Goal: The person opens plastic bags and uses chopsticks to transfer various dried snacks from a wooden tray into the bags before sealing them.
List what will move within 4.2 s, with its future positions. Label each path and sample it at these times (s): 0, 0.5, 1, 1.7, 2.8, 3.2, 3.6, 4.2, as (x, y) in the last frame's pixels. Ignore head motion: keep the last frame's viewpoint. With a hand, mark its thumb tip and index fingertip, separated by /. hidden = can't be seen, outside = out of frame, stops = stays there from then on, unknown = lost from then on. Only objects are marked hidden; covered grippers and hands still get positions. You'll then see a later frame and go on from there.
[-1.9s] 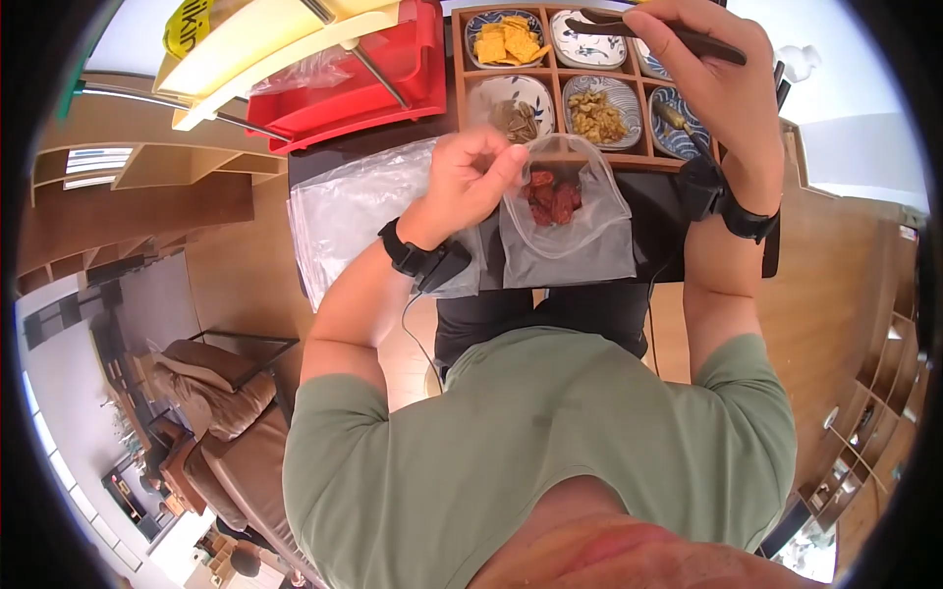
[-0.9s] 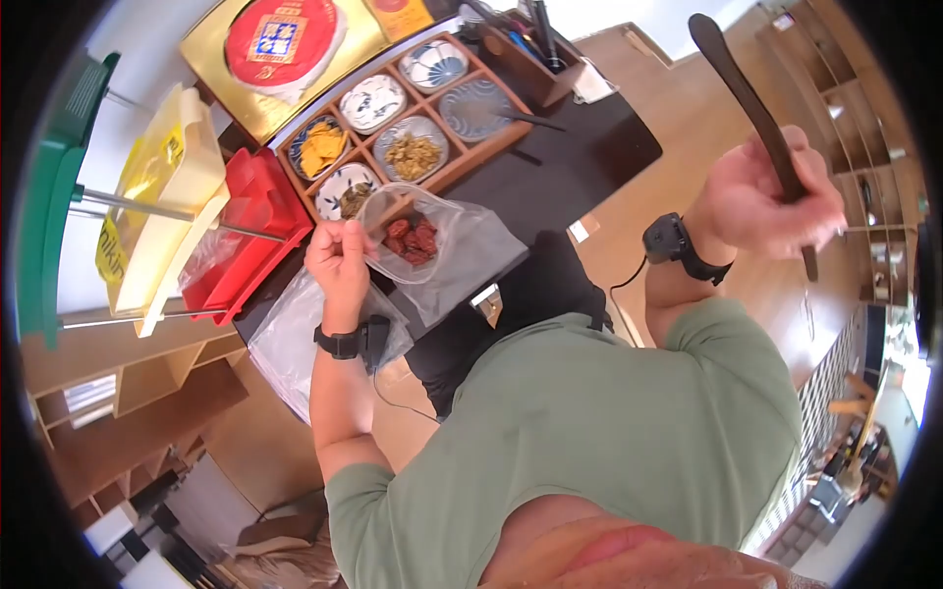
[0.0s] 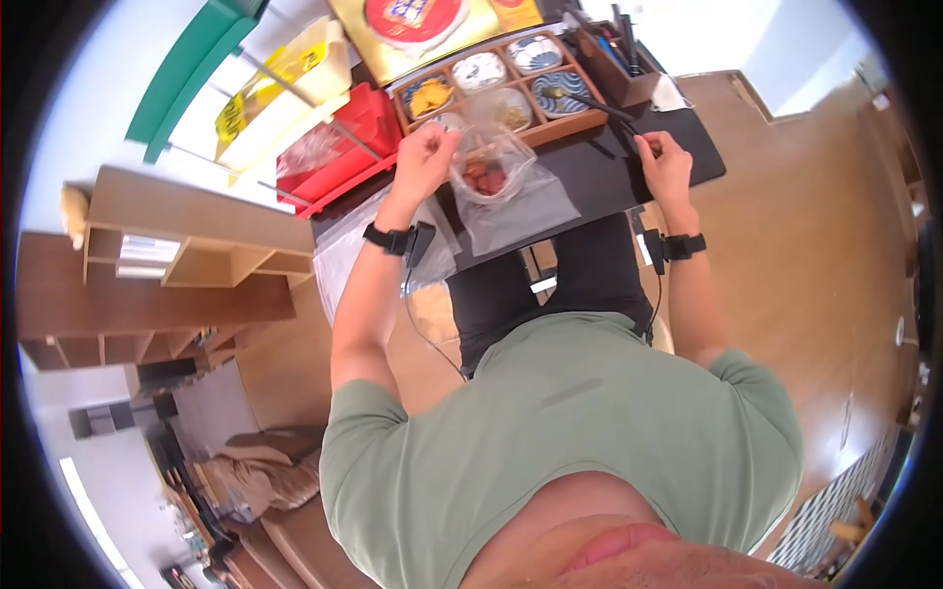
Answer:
clear zip bag with red dates: (504, 184) (502, 190) (495, 185) (495, 185) (496, 175) (494, 160) (508, 182) (525, 191)
left hand: (453, 133)/(448, 150) (439, 117)/(437, 132) (335, 88)/(358, 107) (399, 160)/(409, 133) (424, 143)/(416, 124) (431, 145)/(416, 122) (512, 137)/(509, 118) (529, 152)/(521, 147)
right hand: (638, 137)/(647, 139) (629, 139)/(641, 146) (557, 201)/(560, 202) (470, 288)/(446, 260) (561, 94)/(563, 84) (568, 107)/(574, 103) (548, 125)/(557, 122) (545, 141)/(550, 138)

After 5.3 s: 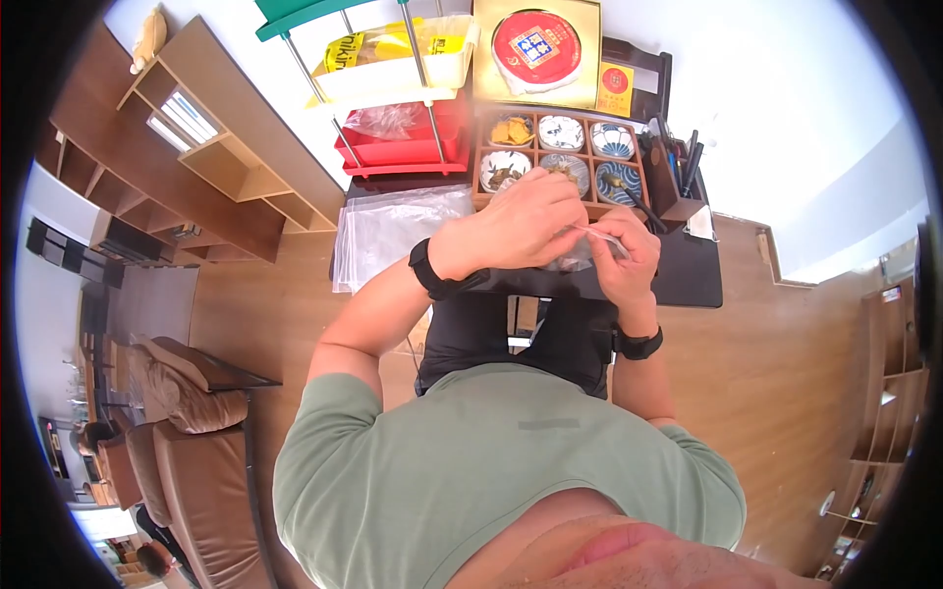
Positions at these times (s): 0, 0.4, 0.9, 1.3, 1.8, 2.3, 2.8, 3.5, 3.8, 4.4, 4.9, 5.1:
clear zip bag with red dates: (575, 250) (563, 241) (549, 230) (558, 229) (564, 233) (569, 238) (568, 245) (558, 241) (568, 242) (574, 242) (570, 243) (566, 240)
left hand: (574, 234)/(575, 226) (544, 214)/(546, 209) (512, 198)/(505, 187) (515, 196)/(514, 192) (524, 195)/(517, 192) (546, 206)/(543, 201) (553, 220)/(557, 214) (530, 250)/(531, 247) (531, 263)/(515, 250) (539, 252)/(533, 241) (536, 232)/(541, 213) (523, 237)/(538, 229)
right hand: (589, 232)/(595, 228) (605, 230)/(611, 228) (606, 220)/(609, 214) (606, 220)/(606, 213) (605, 217)/(610, 213) (600, 217)/(606, 217) (590, 231)/(597, 228) (589, 260)/(600, 259) (606, 262)/(618, 261) (616, 263)/(624, 256) (611, 243)/(614, 226) (598, 250)/(608, 213)

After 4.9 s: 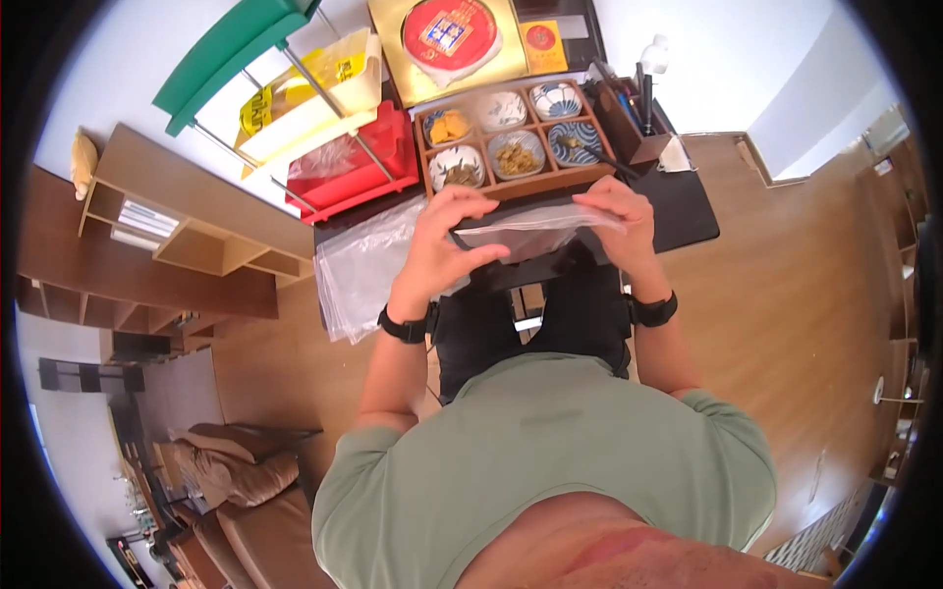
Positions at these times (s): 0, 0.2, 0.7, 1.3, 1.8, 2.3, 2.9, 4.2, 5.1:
clear zip bag with red dates: (533, 231) (529, 228) (546, 236) (524, 233) (494, 225) (340, 202) (352, 208) (345, 213) (345, 213)
clear zip bag: (368, 265) (368, 265) (368, 265) (368, 265) (368, 265) (393, 272) (408, 293) (573, 251) (569, 191)
left hand: (495, 231)/(492, 212) (487, 237)/(499, 225) (481, 246)/(513, 240) (514, 246)/(502, 216) (458, 220)/(465, 205) (320, 205)/(321, 200) (333, 201)/(335, 197) (514, 277)/(517, 263) (494, 168)/(507, 163)
right hand: (579, 215)/(576, 197) (567, 226)/(566, 184) (576, 198)/(573, 197) (563, 223)/(561, 219) (563, 209)/(561, 199) (473, 281)/(459, 268) (490, 262)/(482, 259) (636, 194)/(633, 190) (615, 219)/(623, 207)

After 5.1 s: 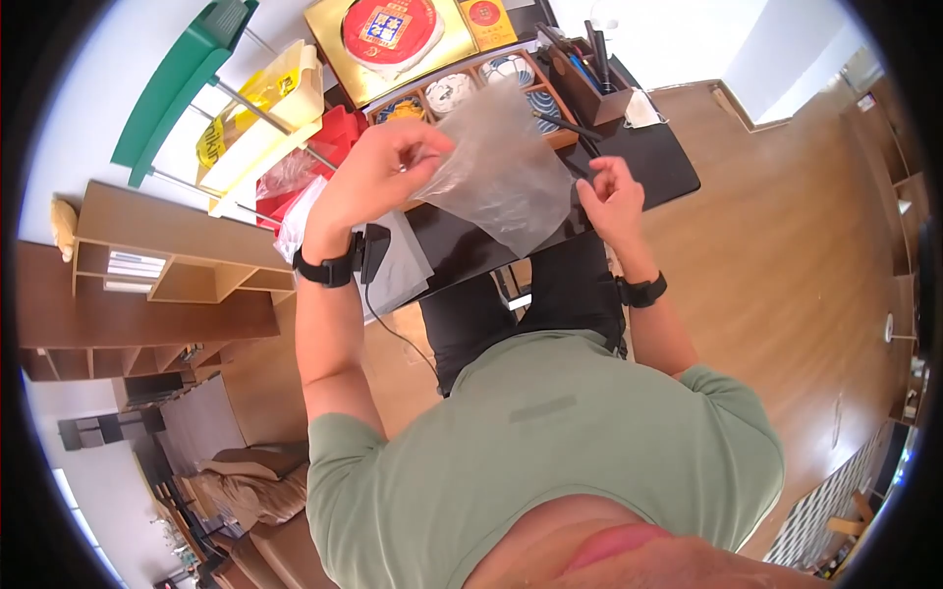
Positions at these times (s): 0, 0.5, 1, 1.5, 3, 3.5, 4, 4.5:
clear zip bag: (498, 169) (503, 205) (485, 222) (435, 222) (425, 205) (441, 199) (451, 196) (457, 192)
left hand: (433, 156)/(446, 149) (440, 156)/(470, 150) (466, 212)/(462, 173) (395, 207)/(409, 202) (392, 159)/(397, 163) (391, 177)/(404, 171) (396, 174)/(399, 168) (411, 183)/(417, 175)
right hand: (581, 185)/(588, 172) (558, 170)/(552, 160) (548, 190)/(546, 182) (502, 199)/(505, 187) (490, 205)/(494, 169) (515, 196)/(515, 178) stops

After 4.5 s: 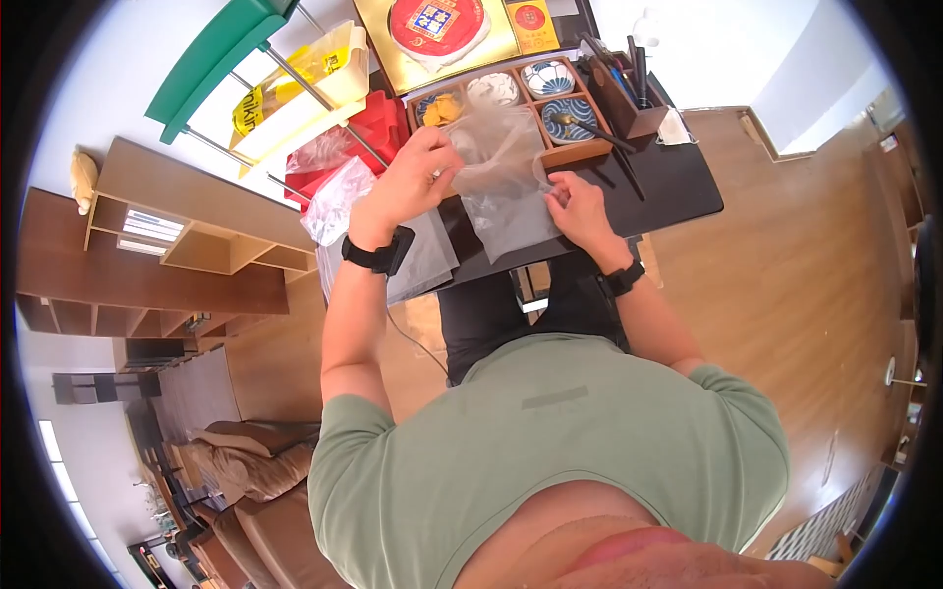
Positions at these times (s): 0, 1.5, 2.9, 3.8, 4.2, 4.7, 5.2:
dark wooden tongs: (629, 172) (629, 172) (628, 166) (629, 164) (629, 163) (631, 165) (642, 150)
clear zip bag: (504, 181) (518, 184) (522, 189) (528, 189) (527, 194) (525, 193) (514, 199)
left hand: (451, 171)/(458, 164) (486, 193)/(489, 185) (479, 189)/(489, 181) (502, 173)/(516, 160) (488, 178)/(505, 171) (486, 182)/(506, 174) (487, 185)/(496, 175)
right hand: (550, 197)/(554, 180) (544, 207)/(549, 179) (636, 178)/(644, 175) (633, 178)/(644, 172) (630, 173)/(641, 165) (637, 171)/(642, 169) (649, 168)/(654, 168)

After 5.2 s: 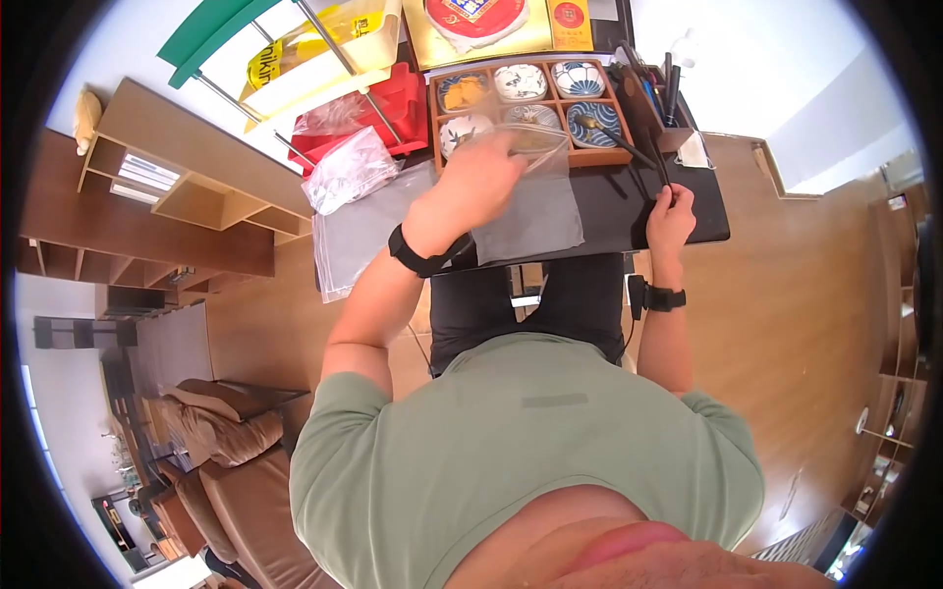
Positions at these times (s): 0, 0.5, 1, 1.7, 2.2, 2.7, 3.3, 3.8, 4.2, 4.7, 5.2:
dark wooden tongs: (662, 168) (687, 174) (686, 183) (551, 210) (621, 133) (537, 73) (531, 87) (521, 79) (496, 81) (506, 73) (532, 126)
clear zip bag: (530, 196) (526, 194) (526, 194) (525, 189) (520, 194) (510, 190) (505, 180) (502, 186) stops
left hand: (505, 177)/(516, 169) (477, 181)/(483, 167) (500, 183)/(495, 171) (472, 179)/(479, 167) (465, 181)/(478, 171) (469, 188)/(473, 181) (467, 181)/(466, 174) stops
right hand: (666, 187)/(671, 187) (681, 195)/(686, 195) (677, 200)/(675, 205) (566, 230)/(569, 216) (623, 167)/(620, 158) (531, 80)/(535, 69) (539, 91)/(534, 83) (522, 84)/(522, 76) (494, 86)/(495, 81) (506, 75)/(510, 73) (542, 127)/(547, 122)

